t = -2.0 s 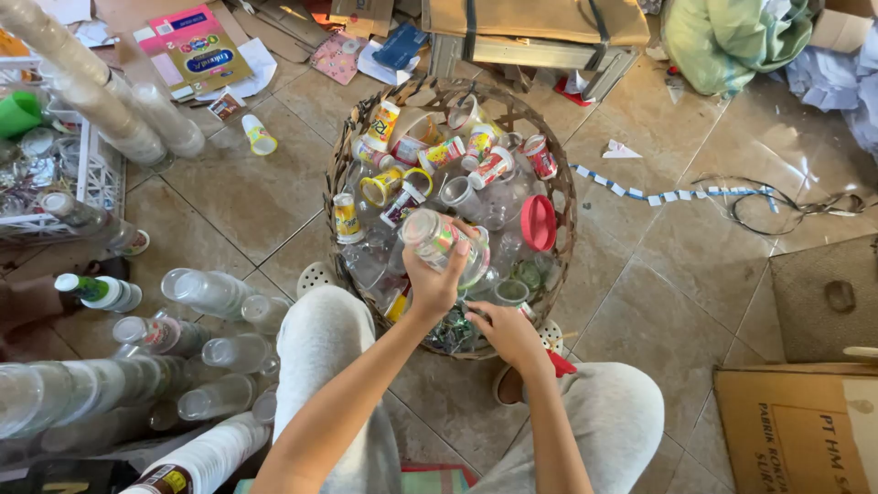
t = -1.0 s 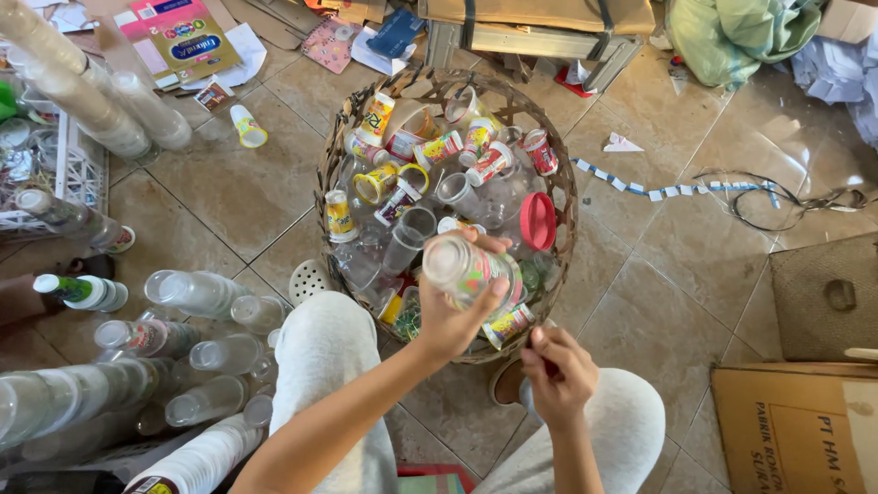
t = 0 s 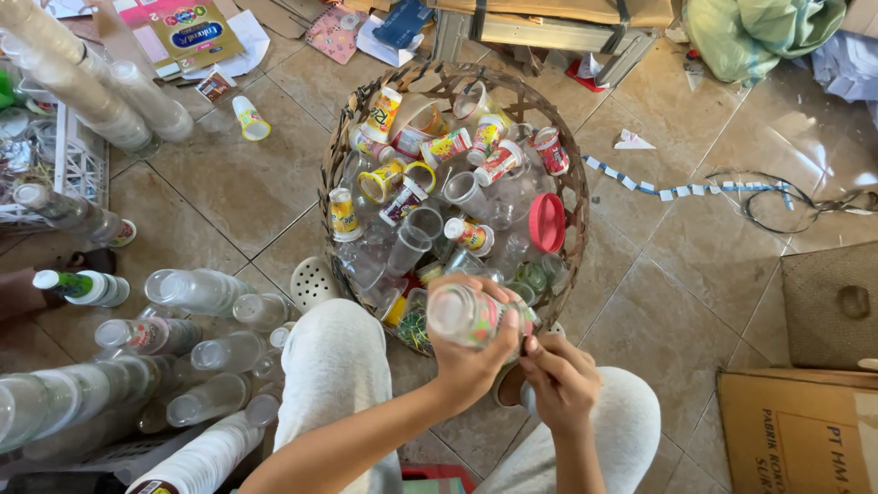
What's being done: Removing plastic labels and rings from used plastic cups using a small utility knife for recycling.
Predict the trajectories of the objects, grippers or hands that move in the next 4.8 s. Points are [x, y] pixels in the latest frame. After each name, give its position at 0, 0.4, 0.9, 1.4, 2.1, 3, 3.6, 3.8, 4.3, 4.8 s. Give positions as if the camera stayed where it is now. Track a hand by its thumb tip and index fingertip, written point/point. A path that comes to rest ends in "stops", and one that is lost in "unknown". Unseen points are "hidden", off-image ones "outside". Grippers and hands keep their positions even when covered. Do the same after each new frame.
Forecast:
clear plastic cup with green and pink print: [477, 320] [472, 314] [480, 320] [471, 310] [473, 303] [465, 296] [469, 303] [461, 292] [439, 255] [430, 213]
small red utility knife: [546, 368] [544, 375] [555, 373] [548, 363] [542, 354] [523, 356] [517, 341] [518, 344] [565, 365] [553, 367]
left hand: [514, 317]/[477, 286] [508, 311]/[470, 281] [516, 315]/[476, 285] [508, 303]/[467, 279] [504, 299]/[473, 276] [499, 298]/[471, 268] [509, 306]/[478, 284] [495, 290]/[468, 269] [472, 260]/[430, 216] [451, 214]/[425, 185]
right hand: [518, 356]/[526, 349] [511, 360]/[519, 352] [523, 365]/[531, 358] [519, 354]/[526, 344] [523, 345]/[525, 348] [522, 328]/[518, 314] [523, 308]/[514, 318] [509, 322]/[501, 325] [492, 315]/[487, 303] [466, 323]/[448, 298]

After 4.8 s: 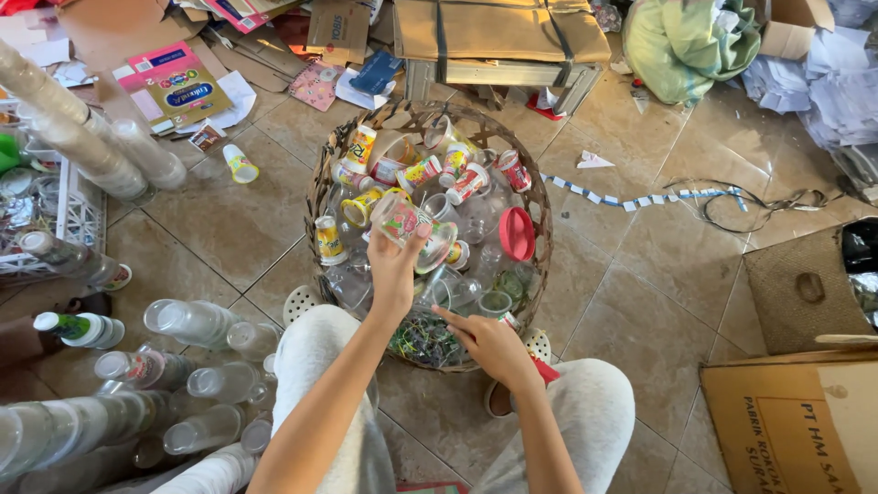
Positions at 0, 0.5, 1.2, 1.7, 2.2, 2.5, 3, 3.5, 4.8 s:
clear plastic cup with green and pink print: [413, 229] [417, 230] [427, 279] [437, 275] [446, 282] [453, 280] [465, 274] [446, 271] [444, 257]
small red utility knife: [535, 362] [549, 363] [494, 348] [487, 344] [497, 338] [521, 334] [543, 342] [529, 336] [528, 317]
left hand: [431, 228]/[407, 205] [410, 224]/[411, 202] [451, 263]/[410, 242] [459, 273]/[411, 248] [460, 288]/[417, 253] [478, 283]/[418, 250] [503, 272]/[437, 233] [480, 265]/[417, 237] [465, 247]/[420, 217]
right hand: [454, 327]/[435, 307] [462, 329]/[454, 323] [467, 334]/[471, 330] [463, 324]/[465, 321] [475, 323]/[477, 319] [501, 322]/[511, 320] [508, 329]/[514, 322] [493, 319]/[505, 316] [493, 306]/[505, 306]

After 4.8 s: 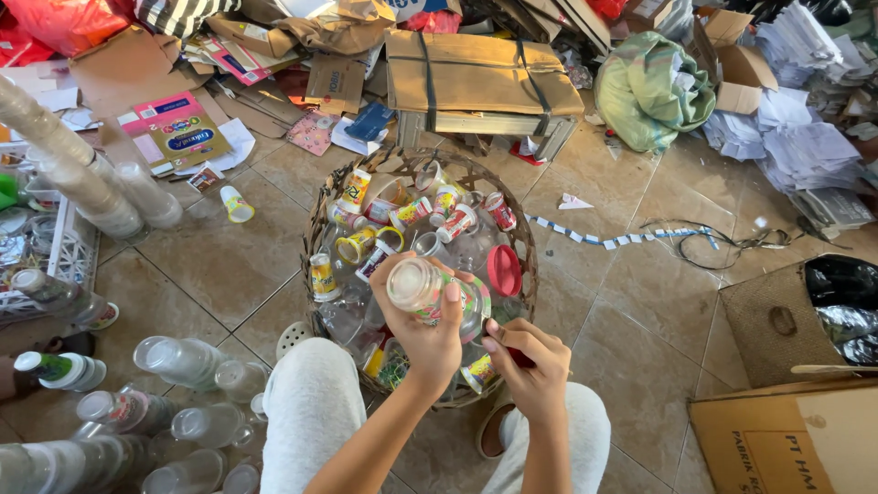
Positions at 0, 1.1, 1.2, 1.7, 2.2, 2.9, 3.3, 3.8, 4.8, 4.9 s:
clear plastic cup with green and pink print: [436, 295] [443, 300] [440, 298] [447, 306] [450, 307] [449, 296] stops
left hand: [456, 286]/[413, 257] [464, 293]/[423, 260] [459, 291]/[420, 257] [467, 301]/[426, 262] [474, 306]/[431, 266] [453, 284]/[426, 255] [442, 284]/[426, 261] [438, 274]/[430, 255] [447, 278]/[431, 251] [454, 284]/[433, 252]
right hand: [483, 343]/[494, 343] [492, 345]/[508, 356] [493, 347]/[507, 356] [498, 346]/[506, 344] [500, 351]/[511, 354] [490, 356]/[501, 355] [490, 358]/[484, 334] [492, 356]/[490, 323] [498, 350]/[498, 312] [499, 351]/[496, 315]

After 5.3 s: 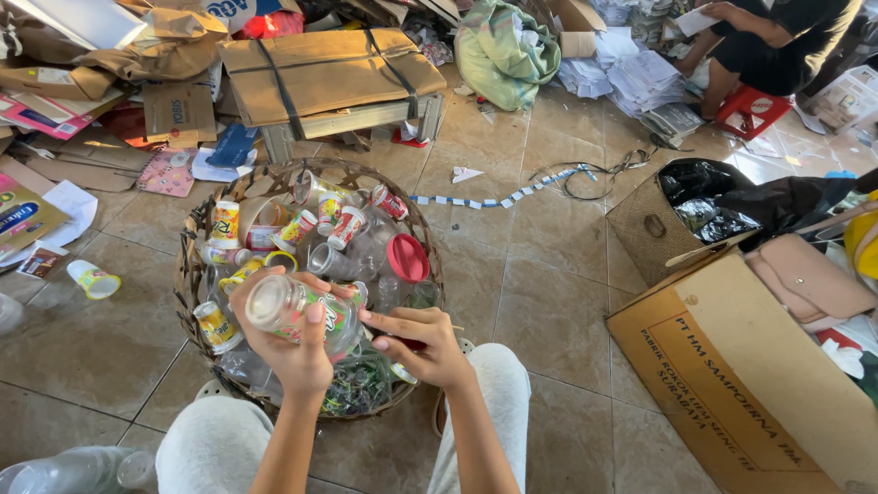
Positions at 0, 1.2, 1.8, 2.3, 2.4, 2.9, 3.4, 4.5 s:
clear plastic cup with green and pink print: [303, 314] [312, 317] [327, 329] [323, 316] [315, 315] [315, 315] [297, 298] [329, 290]
small red utility knife: [407, 340] [418, 336] [414, 332] [421, 322] [416, 321] [401, 329] [403, 339] [388, 337]
left hand: [320, 303]/[279, 271] [335, 311]/[286, 277] [371, 319]/[315, 295] [358, 318]/[329, 284] [346, 316]/[309, 282] [345, 318]/[296, 282] [322, 287]/[261, 264] [337, 280]/[338, 277]
right hand: [377, 337]/[362, 319] [392, 344]/[381, 320] [379, 337]/[370, 307] [387, 316]/[376, 289] [383, 325]/[375, 293] [367, 328]/[370, 289] [404, 321]/[402, 274] [363, 335]/[364, 330]

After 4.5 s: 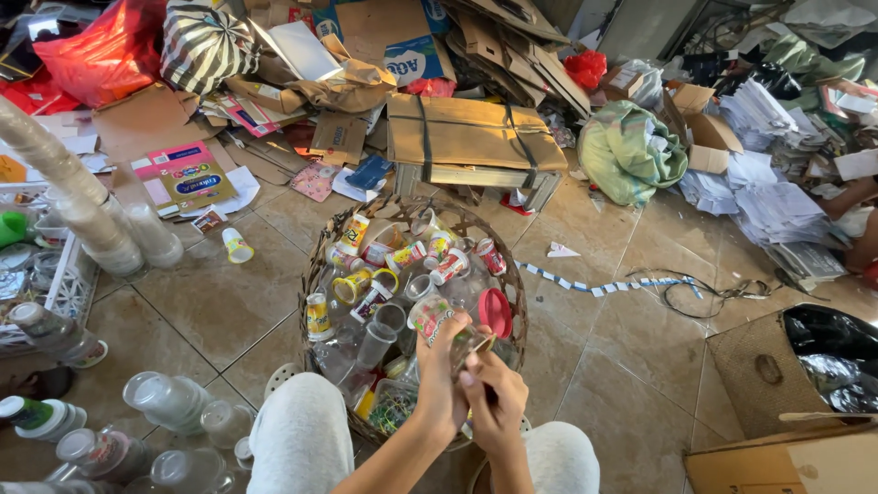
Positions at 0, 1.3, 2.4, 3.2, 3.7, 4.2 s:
clear plastic cup with green and pink print: [447, 327] [441, 327] [389, 293] [386, 294] [407, 304] [412, 316]
left hand: [461, 320]/[455, 317] [455, 317]/[444, 308] [404, 279]/[382, 272] [406, 277]/[391, 262] [434, 313]/[388, 254] [434, 319]/[399, 268]

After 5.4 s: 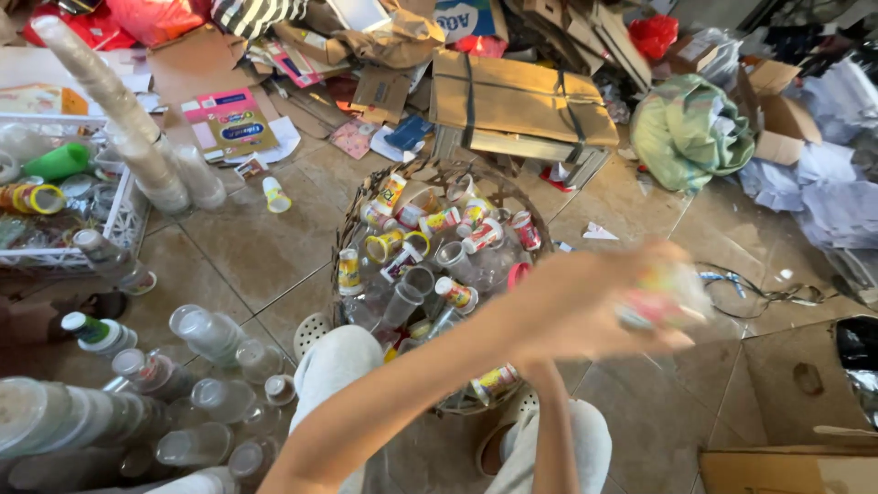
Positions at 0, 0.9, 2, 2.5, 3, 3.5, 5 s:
clear plastic cup with green and pink print: [661, 296] [452, 280] [440, 293] [440, 290] [453, 289] stops
left hand: [648, 354]/[657, 313] [460, 275]/[447, 252] [448, 284]/[418, 269] [446, 280]/[430, 271] [464, 280]/[447, 270] [465, 282]/[454, 274] [468, 283]/[441, 264]
right hand: [495, 325]/[501, 327] [473, 331]/[480, 330] [467, 335]/[470, 336] [464, 330]/[468, 332] [471, 329]/[475, 331] [469, 331]/[476, 336] [472, 320]/[476, 327]

